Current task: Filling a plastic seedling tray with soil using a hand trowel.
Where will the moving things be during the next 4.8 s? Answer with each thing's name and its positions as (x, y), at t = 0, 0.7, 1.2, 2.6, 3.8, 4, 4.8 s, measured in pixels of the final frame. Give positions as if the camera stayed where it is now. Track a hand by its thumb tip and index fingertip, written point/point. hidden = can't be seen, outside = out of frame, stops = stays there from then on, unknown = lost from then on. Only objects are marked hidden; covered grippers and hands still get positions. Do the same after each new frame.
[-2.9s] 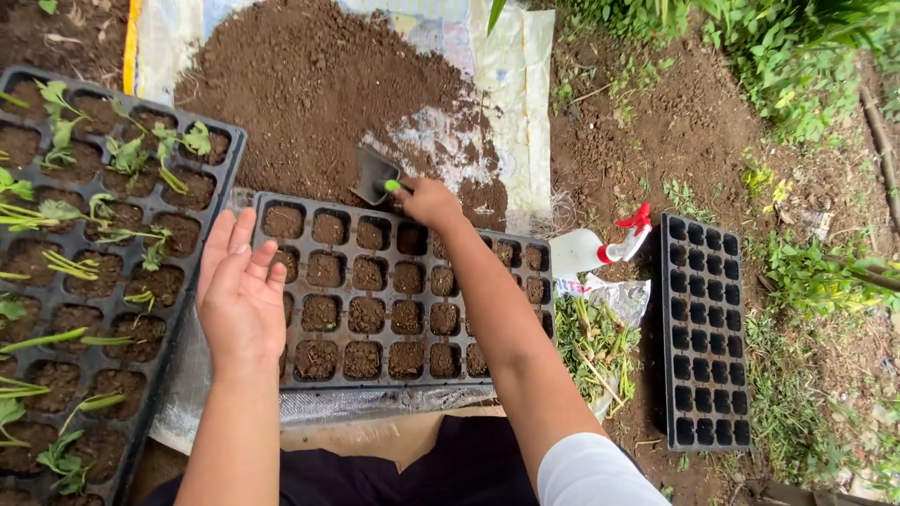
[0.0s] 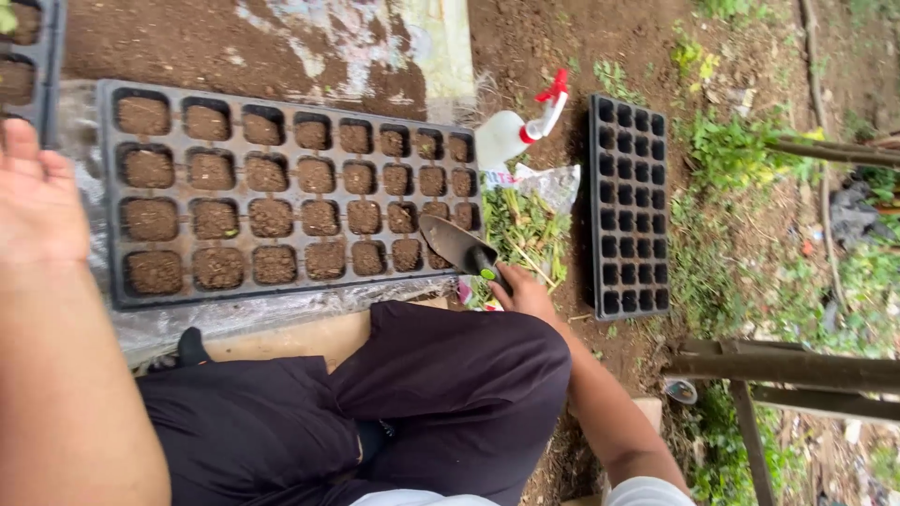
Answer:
hand trowel with green handle: (470, 253) (337, 78) (285, 97) (447, 233) (413, 234) (407, 223) (398, 214)
right hand: (493, 287)/(498, 267) (365, 105)/(368, 82) (317, 110)/(316, 100) (464, 227)/(490, 235) (429, 232)/(453, 224) (424, 217)/(450, 213) (413, 210)/(442, 207)

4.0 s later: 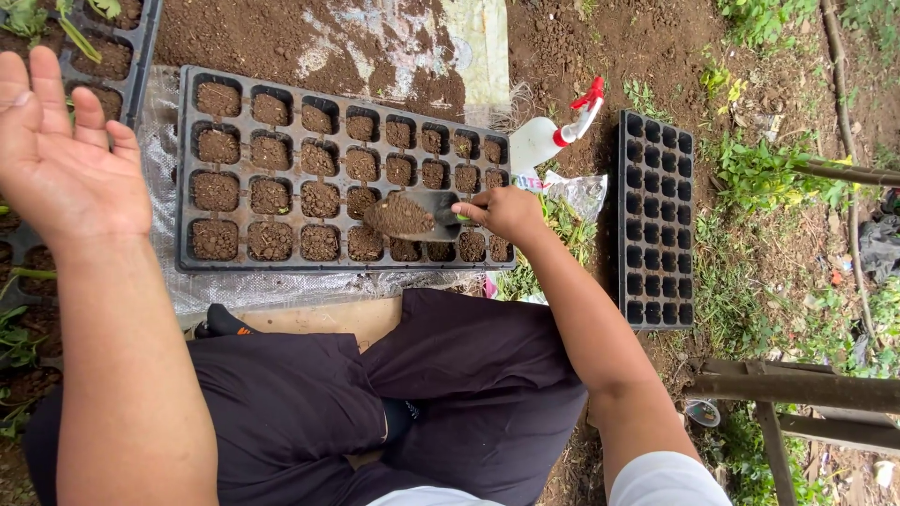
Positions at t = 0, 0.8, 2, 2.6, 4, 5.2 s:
hand trowel with green handle: (437, 216) (430, 206) (387, 197) (353, 192) (316, 171) (376, 212)
right hand: (454, 210)/(477, 209) (445, 203)/(471, 203) (402, 195)/(433, 194) (359, 184)/(406, 188) (326, 165)/(385, 166) (407, 217)/(392, 197)

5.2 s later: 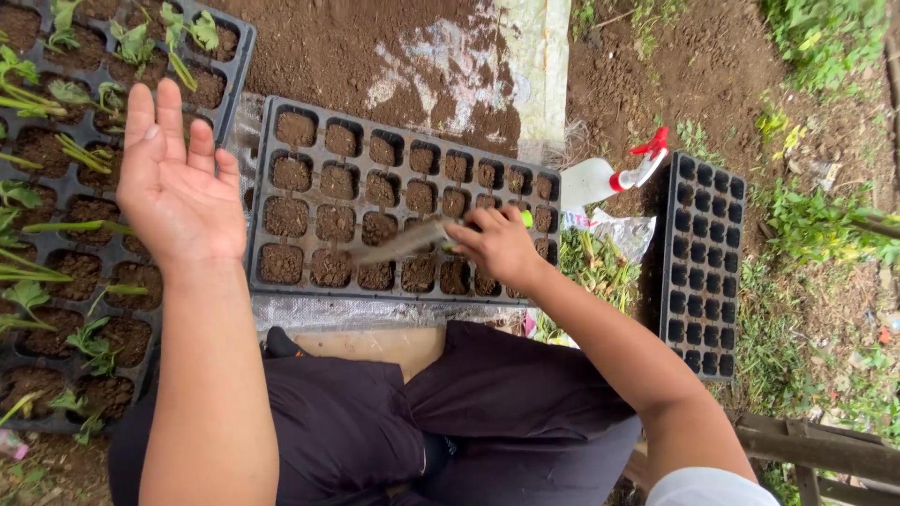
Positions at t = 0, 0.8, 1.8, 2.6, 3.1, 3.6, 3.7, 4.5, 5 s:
hand trowel with green handle: (429, 236) (404, 109) (403, 175) (371, 191) (400, 196) (422, 195) (430, 195) (365, 201) (442, 86)
left hand: (152, 139)/(143, 87) (198, 155)/(195, 110) (187, 141)/(170, 98) (181, 143)/(161, 96) (183, 144)/(163, 96) (183, 144)/(165, 98) (184, 143)/(167, 98) (175, 145)/(163, 94) (187, 143)/(179, 95)
right hand: (458, 242)/(446, 223) (420, 119)/(426, 126) (430, 179)/(435, 176) (395, 191)/(409, 183) (425, 196)/(440, 187) (446, 199)/(457, 186) (456, 201)/(465, 186) (397, 220)/(397, 189) (461, 111)/(469, 109)

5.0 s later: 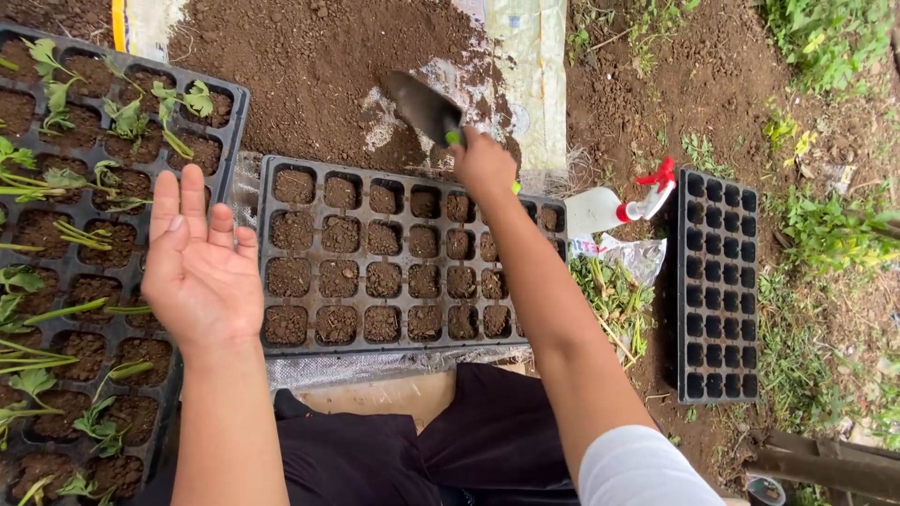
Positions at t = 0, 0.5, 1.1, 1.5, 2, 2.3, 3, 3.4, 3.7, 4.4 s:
hand trowel with green handle: (437, 121) (385, 138) (403, 154) (372, 191) (396, 194) (405, 195) (367, 167) (384, 262) (434, 151) (386, 147)
left hand: (177, 228)/(168, 175) (192, 215)/(178, 169) (175, 222)/(160, 172) (172, 224)/(158, 175) (170, 224)/(154, 174) (169, 227)/(154, 176) (169, 229)/(153, 178) (170, 226)/(157, 177) (181, 224)/(167, 176) (186, 221)/(174, 173)
right hand: (458, 145)/(466, 141) (401, 152)/(407, 148) (426, 169)/(420, 171) (400, 192)/(409, 189) (426, 191)/(437, 194) (436, 195)/(444, 197) (403, 184)/(405, 164) (420, 265)/(414, 244) (460, 174)/(466, 159) (406, 158)/(412, 153)

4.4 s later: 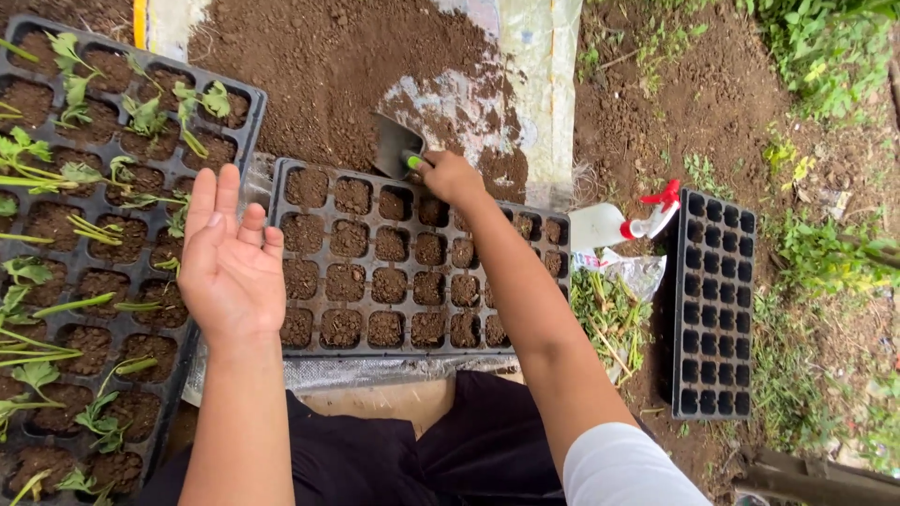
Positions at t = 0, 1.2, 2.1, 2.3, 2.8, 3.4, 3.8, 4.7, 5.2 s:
hand trowel with green handle: (402, 153) (464, 217) (448, 148) (431, 145) (410, 155) (475, 204) (497, 230) (476, 250) (493, 253)
left hand: (219, 221)/(205, 173) (203, 238)/(195, 185) (205, 234)/(198, 180) (217, 226)/(203, 179) (227, 233)/(212, 182) (212, 236)/(204, 183) (212, 243)/(205, 187) stops
right hand: (421, 165)/(426, 161) (488, 214)/(504, 215) (477, 161)/(480, 150) (454, 159)/(456, 151) (427, 158)/(427, 163) (504, 213)/(501, 216) (521, 231)/(528, 233) (498, 245)/(509, 245) (520, 249)/(527, 242)

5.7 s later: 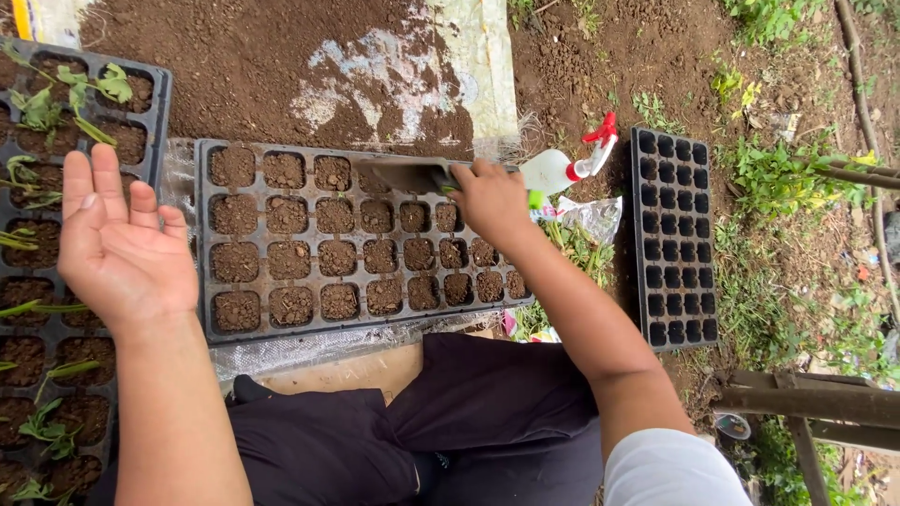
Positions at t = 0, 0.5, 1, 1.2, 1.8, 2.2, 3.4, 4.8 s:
hand trowel with green handle: (426, 177) (392, 226) (303, 116) (292, 121) (327, 101) (320, 106) (479, 215) (475, 209)
left hand: (88, 206)/(77, 154) (80, 205)/(69, 149) (90, 206)/(86, 156) (99, 206)/(91, 158) (111, 197)/(108, 145) (122, 195)/(111, 150) (110, 218)/(92, 163) (131, 227)/(110, 170)
right hand: (450, 185)/(460, 168) (420, 239)/(430, 228) (338, 127)/(329, 109) (321, 128)/(318, 112) (346, 112)/(360, 130) (340, 114)/(343, 128) (494, 240)/(500, 231) (490, 229)/(511, 230)

